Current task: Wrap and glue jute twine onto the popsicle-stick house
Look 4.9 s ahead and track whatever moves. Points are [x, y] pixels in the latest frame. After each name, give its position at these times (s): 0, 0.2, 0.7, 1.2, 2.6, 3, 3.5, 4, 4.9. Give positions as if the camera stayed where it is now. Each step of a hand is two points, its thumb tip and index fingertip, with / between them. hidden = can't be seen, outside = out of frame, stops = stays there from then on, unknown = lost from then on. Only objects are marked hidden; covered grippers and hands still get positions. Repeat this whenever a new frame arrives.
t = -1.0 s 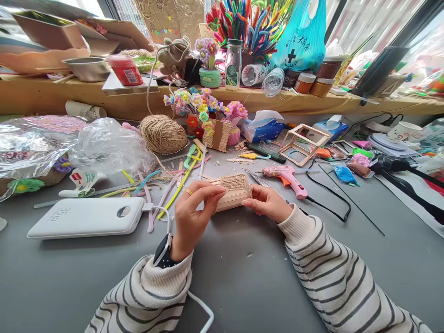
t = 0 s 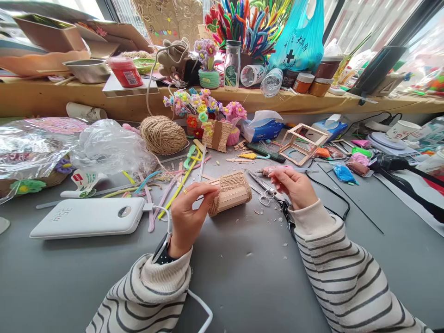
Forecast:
left hand: [214, 194]/[219, 191] [214, 193]/[219, 191] [215, 193]/[219, 192] [216, 194]/[220, 191] [223, 200]/[230, 197] [221, 201]/[228, 198] [222, 201]/[229, 199] stops
right hand: [274, 170]/[269, 177] [290, 162]/[285, 167] [294, 169]/[288, 167] [261, 174]/[260, 179] [248, 191]/[244, 187] [254, 191]/[250, 182] [251, 187]/[255, 178] [259, 184]/[257, 181] [249, 195]/[249, 196]

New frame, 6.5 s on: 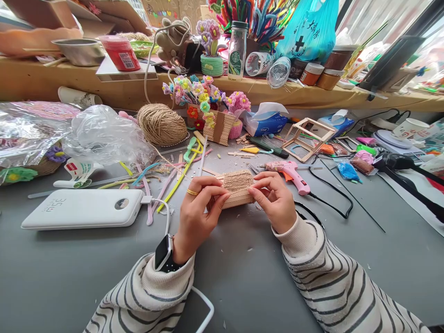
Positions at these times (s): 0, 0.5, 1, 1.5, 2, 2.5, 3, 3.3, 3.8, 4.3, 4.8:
left hand: [225, 193]/[227, 195] [225, 194]/[227, 197] [226, 195]/[226, 198] [226, 195]/[227, 197] [226, 195]/[228, 197] [224, 195]/[227, 196] [222, 192]/[221, 192] [221, 190]/[214, 179] [223, 192]/[210, 170] [221, 192]/[211, 172] [222, 193]/[216, 176]

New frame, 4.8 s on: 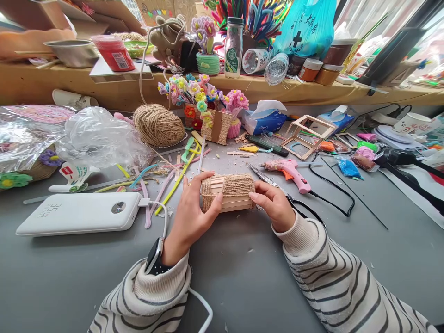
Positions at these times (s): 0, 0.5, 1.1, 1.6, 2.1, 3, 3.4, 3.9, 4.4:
right hand: [248, 193]/[244, 193] [244, 199]/[233, 188] [243, 198]/[233, 190] [243, 197]/[233, 188] [245, 197]/[233, 190] [240, 196]/[230, 189] [240, 195]/[232, 190] [244, 197]/[233, 190] [244, 198]/[233, 190]

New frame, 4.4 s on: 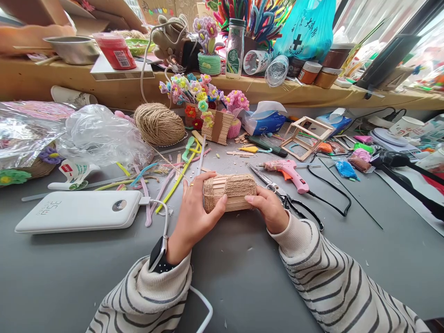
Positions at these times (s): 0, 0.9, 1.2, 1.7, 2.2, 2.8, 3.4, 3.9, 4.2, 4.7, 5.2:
right hand: [244, 197]/[233, 189] [240, 191]/[229, 187] [238, 191]/[229, 188] [242, 186]/[230, 187] [270, 169]/[266, 176] [236, 194]/[231, 185] [234, 193]/[231, 186] [245, 188]/[235, 188] [250, 182]/[236, 183] [248, 184]/[236, 183] [269, 170]/[247, 182]

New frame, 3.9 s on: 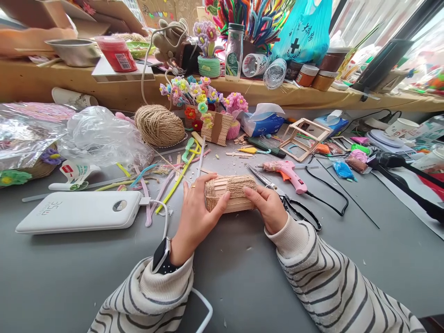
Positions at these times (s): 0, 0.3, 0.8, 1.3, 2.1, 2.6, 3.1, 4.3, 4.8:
right hand: [244, 188]/[234, 188] [249, 182]/[235, 183] [247, 184]/[235, 183] [268, 170]/[246, 182] [287, 164]/[284, 176] [297, 159]/[296, 165] [289, 165]/[287, 159] [248, 192]/[255, 196] [245, 189]/[251, 195]

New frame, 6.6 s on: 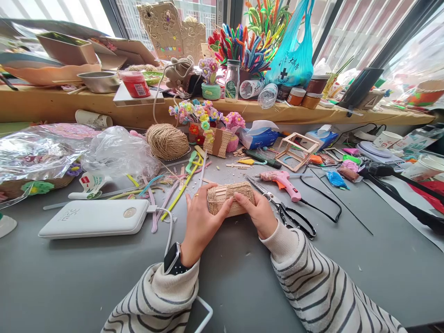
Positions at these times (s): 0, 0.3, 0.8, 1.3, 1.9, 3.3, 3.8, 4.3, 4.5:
left hand: [229, 199]/[218, 189] [230, 199]/[218, 188] [228, 198]/[218, 187] [229, 198]/[218, 187] [220, 198]/[218, 185] [179, 197]/[179, 205] [178, 199]/[175, 195] [176, 197]/[175, 210] [179, 197]/[165, 186]

